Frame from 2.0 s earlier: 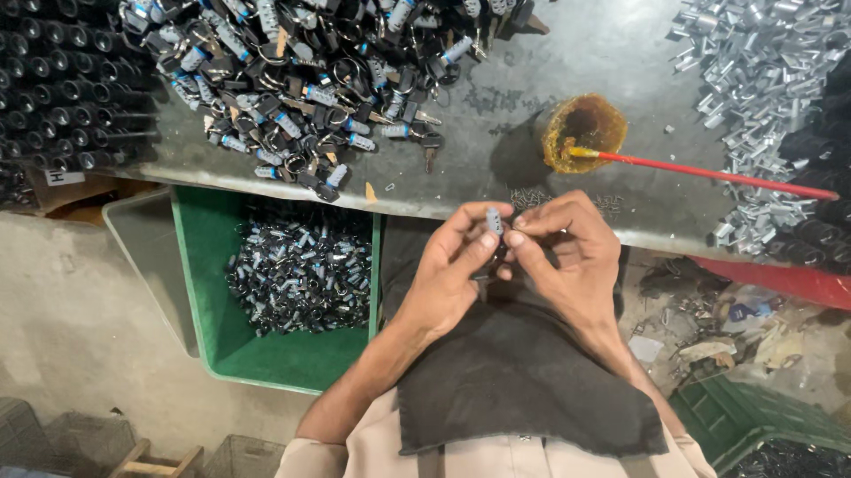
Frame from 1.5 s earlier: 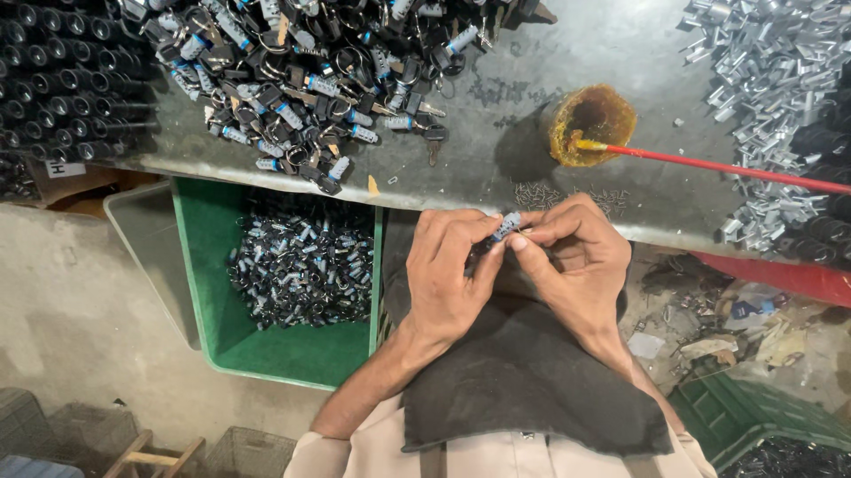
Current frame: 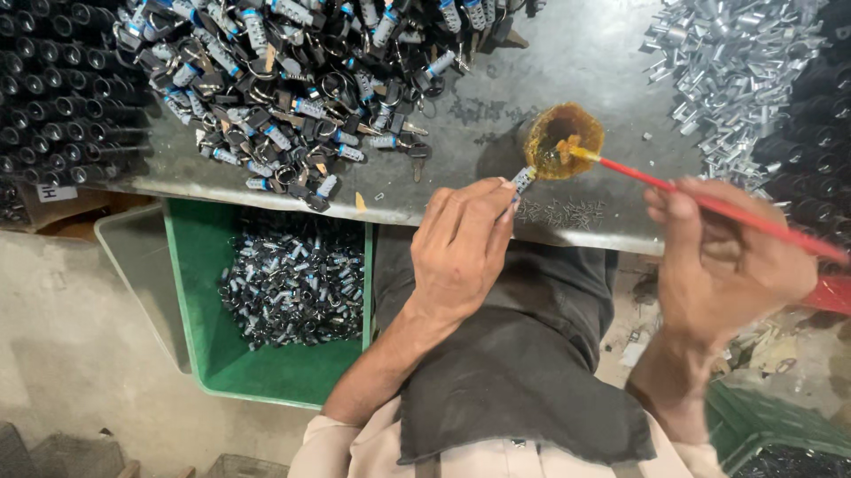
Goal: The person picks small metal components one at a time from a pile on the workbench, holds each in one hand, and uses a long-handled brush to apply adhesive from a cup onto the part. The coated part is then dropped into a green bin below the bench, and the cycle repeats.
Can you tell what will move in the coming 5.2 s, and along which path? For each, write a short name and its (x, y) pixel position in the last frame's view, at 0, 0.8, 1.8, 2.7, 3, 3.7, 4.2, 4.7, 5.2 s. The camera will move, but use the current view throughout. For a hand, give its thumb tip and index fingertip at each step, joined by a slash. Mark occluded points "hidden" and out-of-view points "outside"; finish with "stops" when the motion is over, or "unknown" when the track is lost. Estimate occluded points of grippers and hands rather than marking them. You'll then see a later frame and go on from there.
red long-handled brush: (702, 202) (675, 88) (675, 88) (693, 202) (664, 87) stops
lock cylinder with keys: hidden hidden (502, 254) (520, 194) (423, 305) hidden hidden hidden hidden
lock cylinder with keys: hidden hidden (466, 110) (466, 110) (466, 110) (447, 136) (473, 245) (481, 206) (483, 228)
left hand: (504, 210)/(504, 193) (459, 98)/(458, 76) (484, 259)/(505, 249) (497, 197)/(514, 193) (404, 311)/(414, 283) (458, 149)/(445, 135) (488, 248)/(493, 254) (490, 213)/(479, 213) (478, 234)/(488, 217)
right hand: (674, 191)/(678, 185) (482, 241)/(482, 202) (512, 268)/(535, 249) (688, 189)/(690, 185) (577, 236)/(579, 209) (485, 242)/(485, 205) (510, 265)/(520, 254) (502, 236)/(504, 230) (501, 240)/(511, 234)

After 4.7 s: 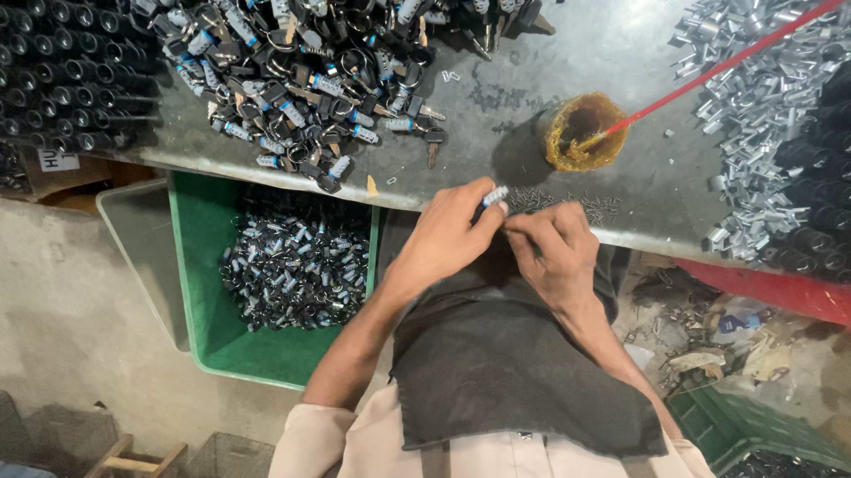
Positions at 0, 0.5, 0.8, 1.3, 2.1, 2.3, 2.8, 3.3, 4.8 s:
red long-handled brush: (707, 74) (707, 74) (707, 74) (707, 74) (737, 183) (719, 196) (703, 140) stops
lock cylinder with keys: (492, 198) (494, 219) (501, 225) (508, 235) (530, 176) (534, 180) hidden hidden hidden
lock cylinder with keys: (407, 125) (407, 125) (407, 125) (407, 125) (407, 125) (407, 125) (407, 125) (415, 153) (501, 237)
left hand: (501, 205)/(489, 204) (489, 225)/(499, 209) (493, 233)/(506, 217) (499, 239)/(517, 227) (514, 179)/(528, 173) (511, 186)/(526, 182) (389, 254)/(391, 245) (416, 161)/(406, 145) (488, 244)/(502, 227)
right hand: (511, 229)/(514, 223) (511, 233)/(521, 227) (517, 240)/(524, 231) (520, 246)/(535, 237) (707, 170)/(702, 166) (692, 185)/(690, 185) (524, 221)/(531, 177) (503, 221)/(521, 176) (587, 212)/(620, 165)

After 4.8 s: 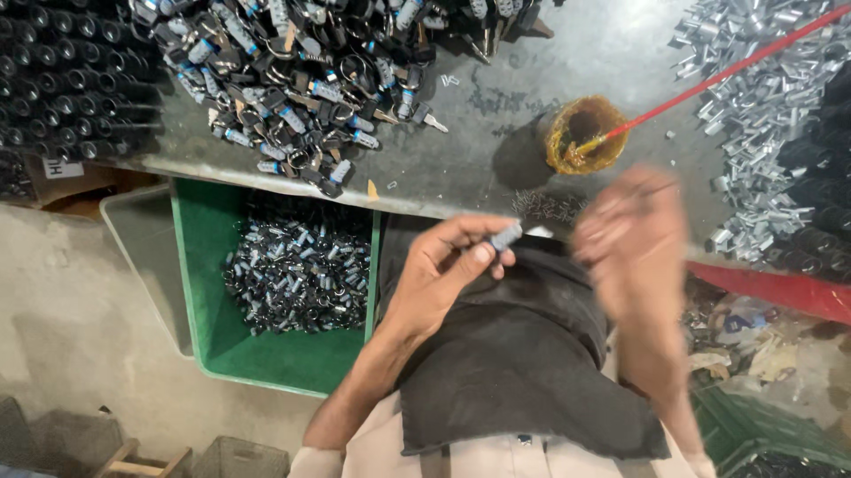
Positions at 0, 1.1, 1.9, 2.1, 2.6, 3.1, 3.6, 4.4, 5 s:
red long-handled brush: (715, 77) (715, 77) (715, 77) (715, 77) (715, 77) (715, 77) (685, 154) (700, 148) (700, 148)
lock cylinder with keys: hidden hidden (458, 136) (462, 126) (487, 217) (506, 228) (533, 177) (482, 244) hidden
left hand: (489, 247)/(503, 230) (440, 285)/(431, 279) (436, 139)/(427, 119) (465, 142)/(444, 129) (475, 221)/(485, 201) (494, 235)/(510, 225) (515, 182)/(528, 173) (468, 233)/(496, 222) (463, 158)/(456, 139)
right hand: (588, 215)/(621, 167) (604, 219)/(605, 198) (507, 238)/(500, 225) (521, 237)/(524, 226) (511, 236)/(523, 229) (516, 242)/(537, 224) (682, 156)/(690, 145) (613, 212)/(608, 194) (493, 231)/(496, 191)

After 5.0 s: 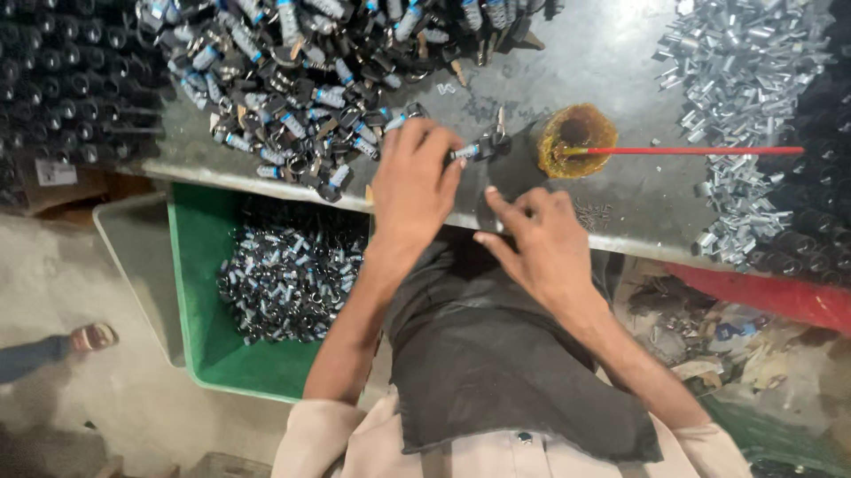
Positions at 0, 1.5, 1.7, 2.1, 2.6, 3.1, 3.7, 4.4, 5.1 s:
red long-handled brush: (685, 151) (685, 151) (685, 151) (685, 151) (685, 151) (668, 171) (696, 199) (661, 188) (661, 188)
lock cylinder with keys: (473, 150) (480, 208) (475, 199) (493, 222) (504, 232) (526, 185) (530, 188) hidden hidden
lock cylinder with keys: (400, 119) (400, 119) (400, 119) (400, 119) (400, 119) (400, 119) (400, 119) (400, 119) (495, 245)
left hand: (459, 165)/(452, 146) (492, 208)/(480, 211) (482, 206)/(486, 189) (489, 231)/(499, 216) (498, 241)/(513, 225) (507, 187)/(522, 182) (504, 191)/(523, 190) (394, 155)/(383, 138) (481, 235)/(507, 236)
right hand: (488, 236)/(490, 197) (500, 229)/(508, 219) (509, 224)/(515, 216) (505, 233)/(514, 224) (516, 246)/(535, 230) (679, 176)/(688, 166) (721, 202)/(720, 197) (483, 230)/(484, 194) (524, 248)/(536, 239)

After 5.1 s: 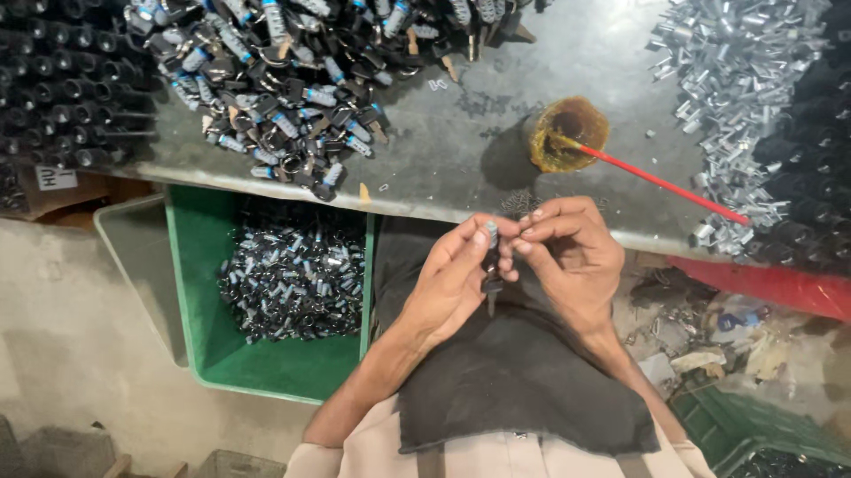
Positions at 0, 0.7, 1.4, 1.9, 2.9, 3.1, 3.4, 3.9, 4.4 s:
red long-handled brush: (654, 181) (654, 181) (654, 181) (689, 182) (677, 157) stops
lock cylinder with keys: (491, 240) (498, 231) (513, 241) (522, 168) hidden hidden hidden hidden hidden
lock cylinder with keys: (330, 178) (330, 178) (330, 178) (330, 178) (366, 169) (419, 165) (434, 172) stops
left hand: (476, 231)/(503, 231) (487, 236)/(501, 228) (501, 242)/(522, 233) (504, 171)/(518, 166) (370, 180)/(354, 163) (392, 169)/(388, 150) (385, 142)/(392, 126) (390, 142)/(402, 114) (389, 153)/(392, 136)
right hand: (521, 242)/(532, 234) (508, 245)/(517, 237) (518, 251)/(545, 222) (683, 175)/(685, 173) (461, 219)/(467, 174) (465, 231)/(465, 190) (488, 241)/(498, 234) (515, 239)/(523, 238) (513, 239)/(518, 233)

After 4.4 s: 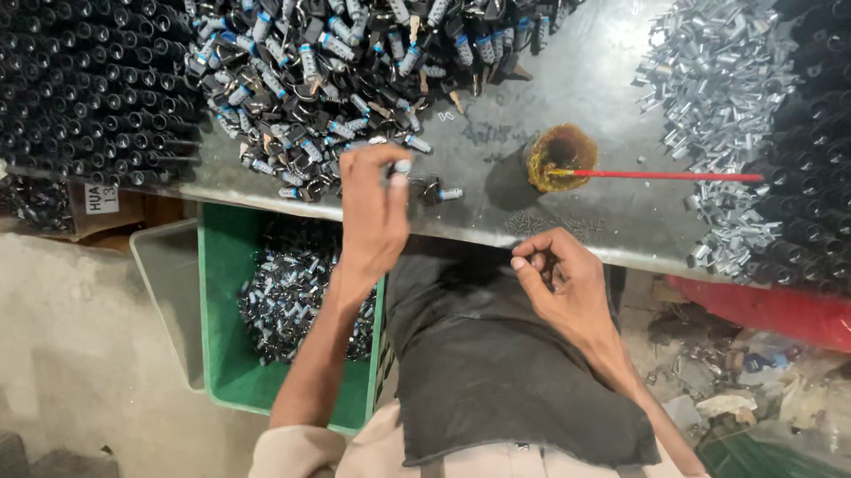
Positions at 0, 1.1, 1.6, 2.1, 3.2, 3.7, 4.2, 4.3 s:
red long-handled brush: (657, 175) (657, 175) (657, 175) (671, 213) (673, 153) stops
lock cylinder with keys: (443, 194) (443, 194) (443, 194) (443, 194) (442, 199) (467, 252) (488, 225) (482, 223)
lock cylinder with keys: (400, 167) (492, 251) (502, 247) (520, 201) hidden hidden hidden hidden
left hand: (402, 178)/(405, 162) (481, 258)/(500, 244) (488, 256)/(505, 237) (498, 204)/(516, 199) (445, 210)/(438, 197) (495, 257)/(493, 254) (502, 224)/(487, 224) (494, 223)/(485, 216)
right hand: (518, 261)/(523, 255) (503, 267)/(512, 257) (590, 229)/(620, 195) (685, 209)/(680, 209) (489, 258)/(498, 211) (508, 266)/(514, 253) (511, 240)/(520, 235) (515, 240)/(526, 235)

